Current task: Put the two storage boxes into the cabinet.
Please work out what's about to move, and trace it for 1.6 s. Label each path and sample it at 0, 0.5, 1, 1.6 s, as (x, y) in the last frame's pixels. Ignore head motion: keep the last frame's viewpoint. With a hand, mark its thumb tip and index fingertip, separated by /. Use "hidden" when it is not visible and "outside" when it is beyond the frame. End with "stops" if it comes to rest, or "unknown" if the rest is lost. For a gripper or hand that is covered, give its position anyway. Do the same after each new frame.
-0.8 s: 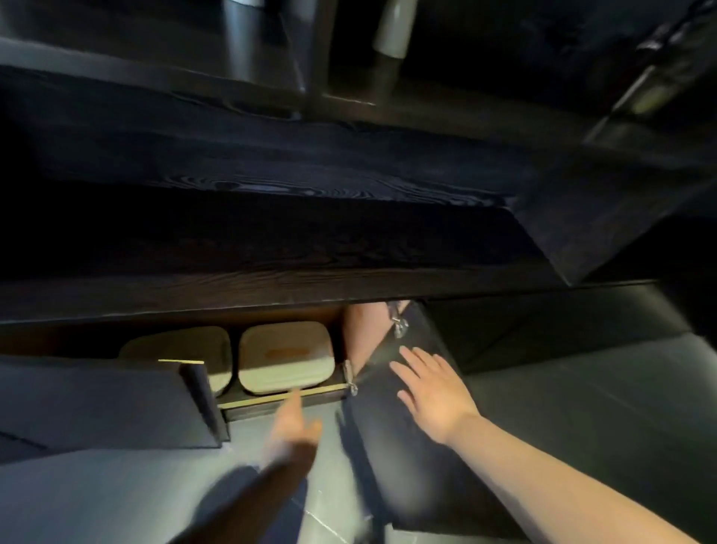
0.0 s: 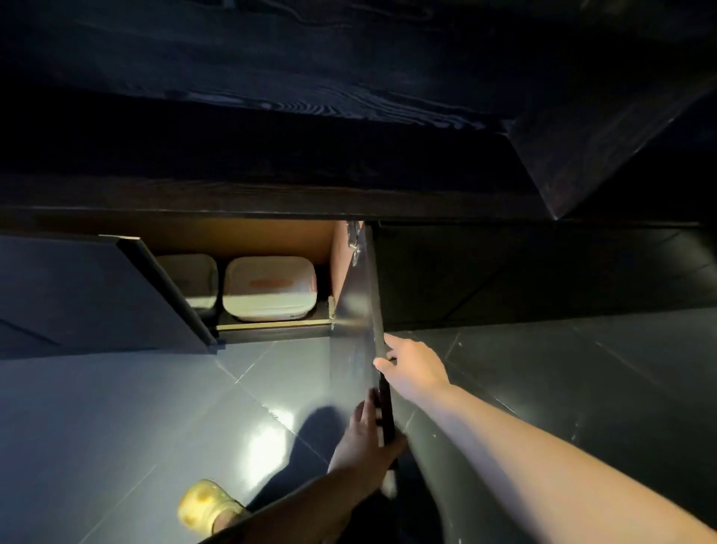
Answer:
dark cabinet door: (364, 353) (291, 312) (244, 269) (232, 250)
left hand: (406, 432)/(377, 382) (215, 370)/(202, 355) (149, 284)/(131, 294) (148, 231)/(138, 251)
right hand: (377, 357)/(378, 341) (235, 349)/(258, 295) (186, 314)/(188, 259) (174, 270)/(188, 222)

